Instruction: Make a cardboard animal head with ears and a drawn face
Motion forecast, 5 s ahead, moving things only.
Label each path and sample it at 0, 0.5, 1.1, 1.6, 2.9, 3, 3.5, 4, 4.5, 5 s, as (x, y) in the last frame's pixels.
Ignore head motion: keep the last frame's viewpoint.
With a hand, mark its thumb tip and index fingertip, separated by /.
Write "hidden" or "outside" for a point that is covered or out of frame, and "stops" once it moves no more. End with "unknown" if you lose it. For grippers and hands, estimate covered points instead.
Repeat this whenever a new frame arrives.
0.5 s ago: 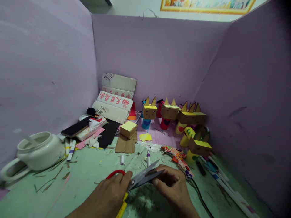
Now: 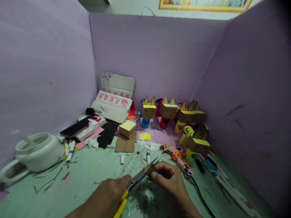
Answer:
red and yellow scissors: (127, 191) (111, 160) (90, 162) stops
triangular cardboard ear: (150, 169) (152, 161) (146, 170) (147, 162) (147, 163) (148, 163) (136, 146) (124, 135) (119, 133) (127, 147)
triangular cardboard ear: (149, 170) (151, 162) (145, 170) (146, 162) (146, 163) (147, 163) (129, 144) (118, 134) (113, 132) (122, 145)
white and purple marker: (148, 157) (148, 157) (148, 157) (148, 157) (148, 157) (148, 157) (150, 163) (154, 149) (154, 153) (154, 153)
white marker cap: (122, 159) (122, 159) (122, 159) (122, 159) (122, 159) (122, 159) (122, 159) (122, 159) (122, 159) (133, 160)
left hand: (120, 204)/(130, 193) (114, 161)/(114, 165) (114, 159)/(115, 151) (146, 164)/(141, 162) (145, 166)/(141, 163) (149, 169)/(145, 168) (136, 151)/(132, 154) (125, 141)/(122, 144) (121, 137)/(118, 141) (125, 148)/(123, 151)
right hand: (149, 174)/(152, 177) (152, 164)/(152, 165) (146, 175)/(144, 170) (149, 163)/(151, 158) (149, 159)/(149, 165) (148, 160)/(148, 166) (148, 163)/(153, 168) (156, 151)/(157, 152) unknown

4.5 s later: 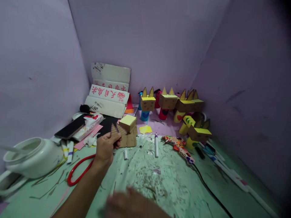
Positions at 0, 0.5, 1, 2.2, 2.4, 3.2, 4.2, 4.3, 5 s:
triangular cardboard ear: (120, 130) (129, 142) (129, 143) (129, 143) (129, 143) (129, 143) (129, 149) (131, 151) (112, 133)
triangular cardboard ear: (114, 130) (124, 142) (121, 142) stops
white and purple marker: (156, 146) (156, 146) (156, 144) (146, 150) (144, 155) (129, 136) (98, 134) stops
white marker cap: (126, 155) (136, 155) (172, 137) (156, 147) (155, 151) (137, 131) (106, 127) stops
left hand: (122, 134)/(119, 138) (128, 144)/(125, 147) (157, 152)/(154, 151) (140, 150)/(144, 152) (141, 152)/(143, 159) (124, 139)/(127, 140) (128, 147)/(126, 143) (127, 148)/(128, 145) (110, 130)/(105, 125)

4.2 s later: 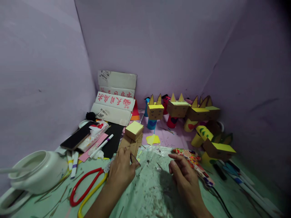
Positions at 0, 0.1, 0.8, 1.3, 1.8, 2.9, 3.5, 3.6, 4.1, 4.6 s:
triangular cardboard ear: (135, 162) (137, 164) (118, 147) (117, 149) (120, 150) (134, 154) (152, 161) stops
yellow-topped cardboard box: (134, 130) (134, 130) (134, 130) (134, 130) (132, 129) (164, 170) (162, 178) stops
left hand: (134, 161)/(132, 155) (134, 161)/(134, 157) (116, 145)/(110, 137) (118, 143)/(116, 141) (121, 144)/(119, 142) (139, 157)/(133, 154) (155, 167)/(156, 165) (156, 167)/(157, 164) (158, 168)/(160, 163) (157, 168)/(156, 159)
right hand: (170, 159)/(168, 156) (172, 159)/(171, 156) (184, 156)/(180, 153) (171, 156)/(173, 147) (129, 137)/(139, 119) (172, 178)/(167, 155) (169, 203)/(165, 158) (169, 202)/(165, 159) (186, 177)/(184, 152) (270, 177)/(266, 173)

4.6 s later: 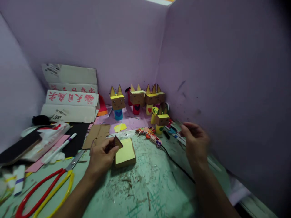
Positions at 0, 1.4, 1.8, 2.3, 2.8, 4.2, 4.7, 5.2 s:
colorful patterned glue gun: (149, 134) (163, 145) (151, 138) (150, 136) (148, 136) (149, 142) (146, 142) (144, 141)
left hand: (119, 146)/(119, 140) (119, 146)/(120, 143) (117, 145)/(120, 142) (118, 144)/(120, 143) (118, 144)/(116, 142) (113, 142)/(118, 141) (117, 144)/(120, 145) (117, 143)/(120, 145)
right hand: (180, 125)/(181, 125) (165, 160)/(156, 156) (151, 150)/(147, 143) (149, 146)/(145, 140) (149, 147)/(144, 138) (150, 148)/(146, 144) (147, 150)/(141, 145) (144, 150)/(140, 144)

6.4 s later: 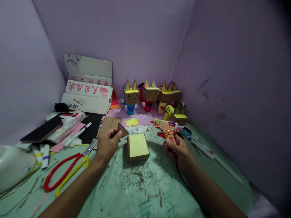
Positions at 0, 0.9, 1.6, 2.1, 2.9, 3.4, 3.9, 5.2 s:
triangular cardboard ear: (123, 131) (125, 134) (114, 133) stops
yellow-topped cardboard box: (138, 148) (138, 148) (138, 148) (138, 142) (138, 139) (139, 140) (142, 142) (138, 137)
colorful patterned glue gun: (167, 130) (160, 137) (150, 129) (154, 130) stops
left hand: (124, 132)/(122, 136) (125, 135)/(127, 136) (126, 157)/(125, 127) (143, 156)/(133, 125) (140, 152)/(135, 131) (142, 153)/(138, 130) (144, 155)/(134, 130) (134, 134)/(127, 127)
right hand: (165, 139)/(167, 141) (163, 147)/(164, 145) (150, 131)/(151, 137) (147, 159)/(147, 125) (143, 156)/(141, 128) (142, 155)/(145, 127) (145, 157)/(146, 124) (151, 151)/(140, 129)

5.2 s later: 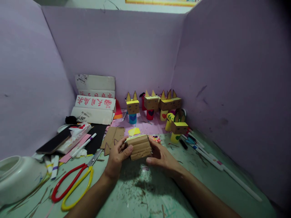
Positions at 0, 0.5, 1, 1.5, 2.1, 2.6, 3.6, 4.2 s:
yellow-topped cardboard box: (139, 147) (147, 142) (136, 143) (135, 144) (144, 148) (138, 149) (141, 153) (141, 159)
left hand: (133, 145)/(129, 136) (142, 156)/(135, 137) (128, 145)/(127, 136) (129, 148)/(128, 137) (137, 159)/(137, 149) (134, 151)/(129, 139) (141, 168)/(135, 139) (116, 151)/(119, 137)
right hand: (149, 161)/(140, 138) (146, 155)/(160, 130) (145, 169)/(135, 163) (149, 160)/(141, 155) (142, 162)/(150, 136) (152, 150)/(146, 135) (144, 172)/(147, 135) (146, 173)/(143, 142)

